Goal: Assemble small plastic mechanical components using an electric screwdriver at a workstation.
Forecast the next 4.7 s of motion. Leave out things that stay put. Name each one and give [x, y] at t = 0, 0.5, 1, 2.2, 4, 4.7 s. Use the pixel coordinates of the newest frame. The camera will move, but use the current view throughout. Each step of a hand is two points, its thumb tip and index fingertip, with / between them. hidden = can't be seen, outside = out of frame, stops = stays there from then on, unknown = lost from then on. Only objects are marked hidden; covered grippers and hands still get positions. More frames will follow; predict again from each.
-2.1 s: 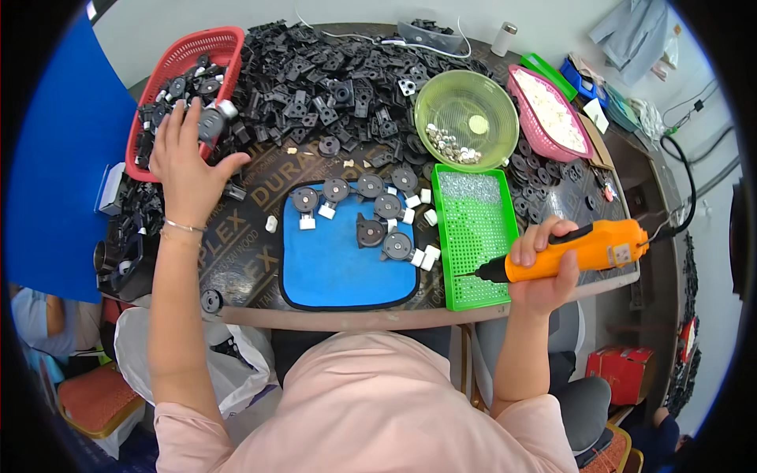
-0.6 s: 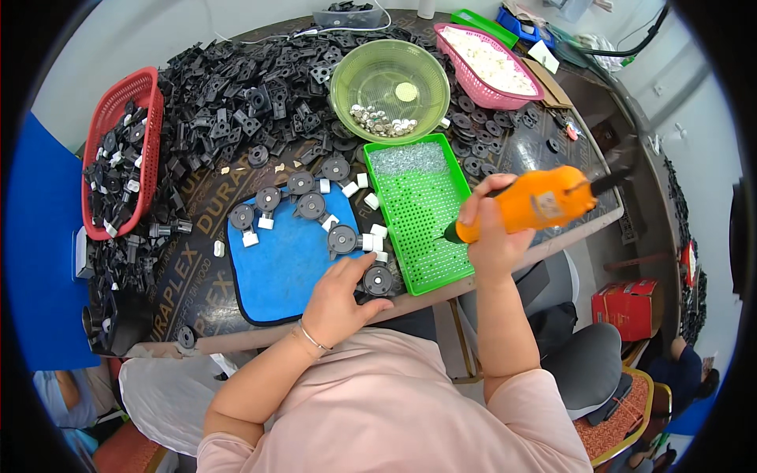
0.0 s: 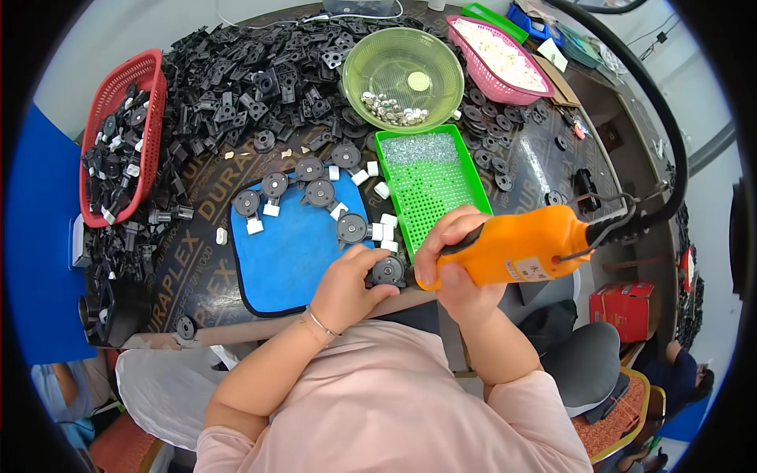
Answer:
orange electric screwdriver: [509, 250] [484, 252] [530, 223] [507, 250] [535, 214] [528, 210]
black round component with white tab: [388, 272] [388, 273] [393, 271] [390, 271] [353, 271] hidden
left hand: [395, 293]/[388, 256] [395, 290]/[391, 255] [395, 292]/[388, 257] [396, 293]/[390, 255] [352, 286]/[342, 247] [385, 271]/[378, 249]
right hand: [430, 268]/[445, 231] [400, 279]/[416, 248] [476, 227]/[489, 201] [422, 272]/[437, 231] [499, 229]/[491, 186] [505, 221]/[492, 179]

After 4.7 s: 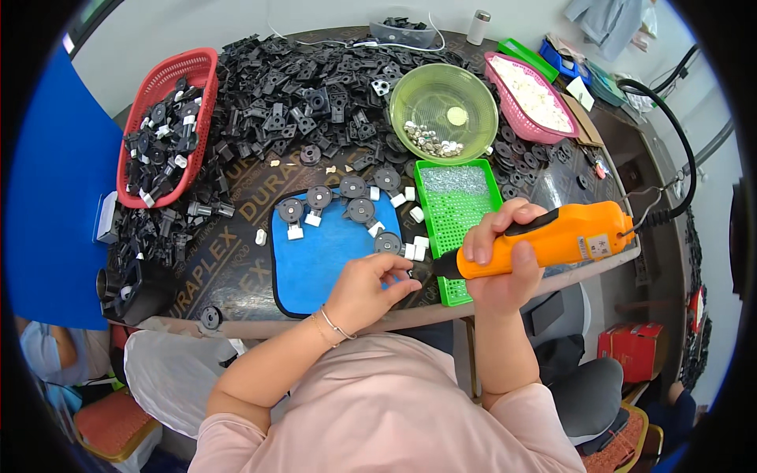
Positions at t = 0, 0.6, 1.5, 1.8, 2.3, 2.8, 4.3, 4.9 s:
orange electric screwdriver: [546, 240] [549, 247] [467, 241] [462, 233] [476, 240] [465, 256] [441, 251] [453, 224]
black round component with white tab: [388, 245] [388, 245] [323, 290] [344, 296] [346, 293] [343, 295] [355, 293] [355, 294]
left hand: [414, 288]/[409, 267] [405, 284]/[401, 278] [327, 306]/[337, 272] [349, 321]/[353, 285] [363, 309]/[355, 275] [359, 294]/[354, 287] [365, 312]/[357, 278] [365, 312]/[357, 278]
right hand: [527, 248]/[519, 212] [528, 256]/[521, 219] [405, 255]/[419, 232] [399, 242]/[414, 220] [410, 255]/[429, 224] [425, 280]/[425, 235] [387, 289]/[384, 251] [399, 247]/[407, 224]

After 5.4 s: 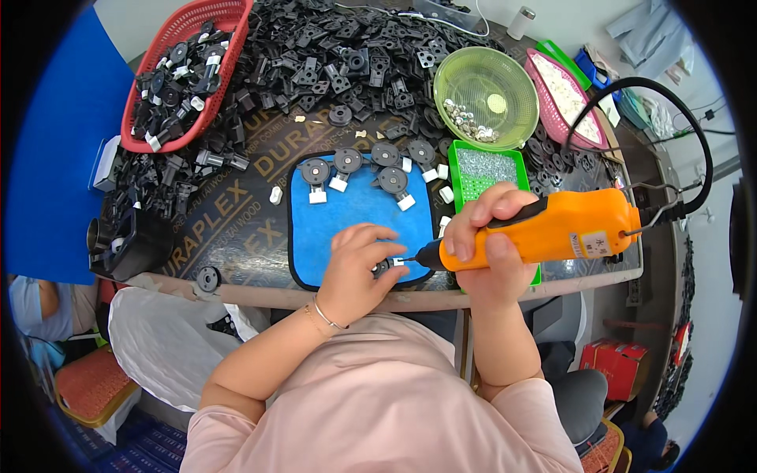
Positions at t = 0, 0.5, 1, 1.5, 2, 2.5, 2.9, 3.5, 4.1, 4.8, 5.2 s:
orange electric screwdriver: [542, 229] [540, 237] [511, 245] [470, 255] [468, 237] [568, 177] [594, 187] [580, 206] [554, 197] [559, 212] [508, 204]
black round component with white tab: [381, 267] [376, 267] [374, 267] [372, 270] [375, 269] [341, 246] hidden hidden hidden hidden hidden
black round component with white tab: [315, 171] [315, 171] [315, 171] [315, 171] [315, 171] [315, 171] [315, 171] [394, 241] [413, 242] stops
left hand: [401, 274]/[400, 251] [393, 266]/[388, 261] [384, 290]/[381, 243] [377, 288]/[378, 254] [381, 285]/[381, 249] [333, 254]/[335, 223] [294, 157]/[286, 116] [398, 260]/[396, 222] [415, 263]/[412, 227] [418, 263]/[414, 228] [422, 263]/[417, 228]
right hand: [491, 242]/[497, 206] [485, 254]/[492, 211] [443, 260]/[454, 226] [371, 272]/[387, 253] [396, 276]/[399, 234] [565, 184]/[562, 116] [594, 183]/[599, 142] [547, 188]/[561, 179] [518, 180]/[532, 171] [508, 201]/[523, 183] [436, 205]/[456, 186]

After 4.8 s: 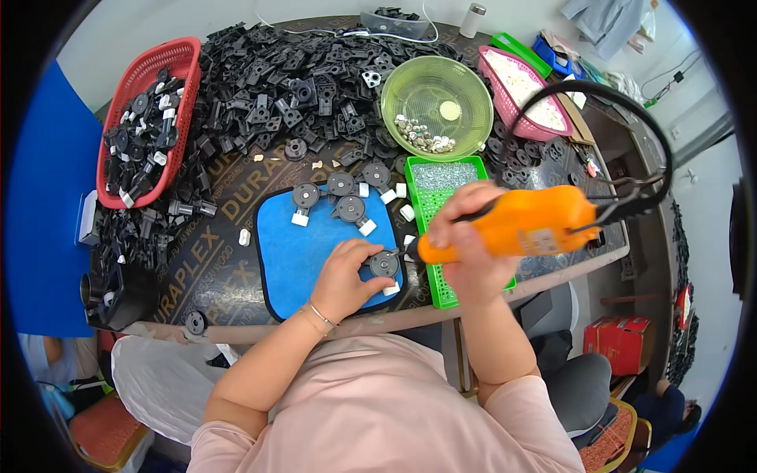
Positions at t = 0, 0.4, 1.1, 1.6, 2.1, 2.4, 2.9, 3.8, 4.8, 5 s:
orange electric screwdriver: [511, 225] [458, 224] [531, 218] [521, 198] [512, 192] [538, 196] [483, 253] [480, 240] [539, 200] [531, 194]
black round component with white tab: [305, 195] [305, 195] [305, 195] [305, 195] [305, 195] [305, 195] [305, 195] [305, 195] [309, 206] [354, 261]
left hand: [389, 284]/[380, 250] [392, 283]/[383, 250] [390, 284]/[386, 249] [388, 285]/[384, 250] [389, 285]/[383, 250] [391, 285]/[384, 249] [391, 286]/[386, 249] [390, 283]/[385, 248] [319, 227]/[312, 195] [362, 281]/[355, 245]
right hand: [455, 222]/[469, 201] [386, 235]/[401, 214] [492, 233]/[493, 202] [478, 191]/[492, 178] [470, 185]/[485, 174] [499, 188]/[509, 176] [414, 265]/[426, 242] [419, 269]/[426, 239] [500, 187]/[520, 175] [494, 183]/[513, 172]

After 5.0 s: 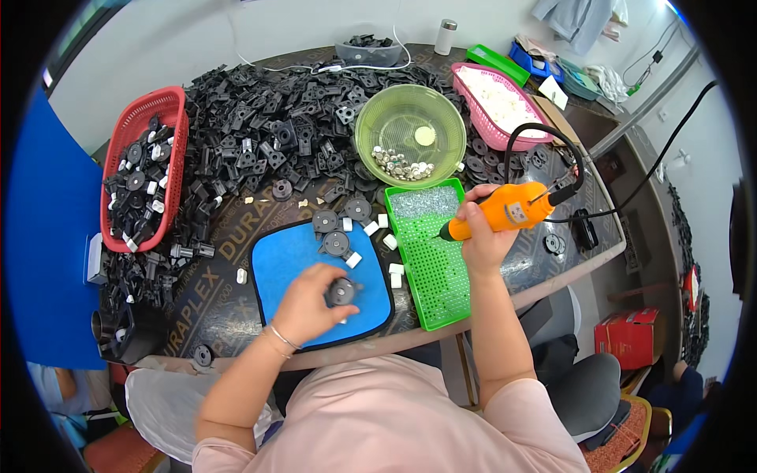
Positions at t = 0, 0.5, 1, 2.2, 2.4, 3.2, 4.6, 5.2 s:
orange electric screwdriver: [505, 210] [516, 212] [428, 253] [506, 213] [507, 213] [441, 282] [512, 239] [523, 231]
black round component with white tab: [341, 292] [366, 294] [372, 291] [371, 293] [371, 293] [373, 292] hidden hidden
left hand: [353, 310]/[343, 276] [376, 314]/[365, 278] [380, 312]/[367, 279] unknown
right hand: [467, 205]/[485, 191] [478, 206]/[493, 194] [367, 270]/[377, 253] [466, 211]/[480, 197] [466, 211]/[480, 198] [370, 303]/[380, 281] [496, 244]/[498, 219] [484, 224]/[501, 209]

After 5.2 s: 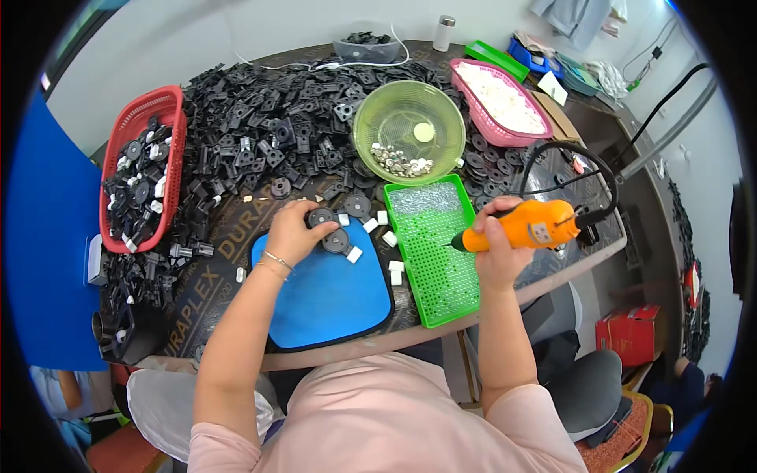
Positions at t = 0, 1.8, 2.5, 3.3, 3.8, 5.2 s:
orange electric screwdriver: [524, 227] [439, 293] [521, 218] [507, 207] [500, 275] [521, 212]
black round component with white tab: [321, 219] [367, 301] [381, 298] stops
left hand: [331, 227]/[318, 206] [384, 310]/[379, 281] [386, 319]/[379, 283] [389, 320]/[377, 285] [387, 318]/[378, 284] [339, 251]/[330, 214]
right hand: [484, 220]/[502, 204] [366, 313]/[372, 299] [481, 222]/[489, 204] [464, 205]/[479, 191] [451, 284]/[457, 260] [481, 210]/[498, 195]

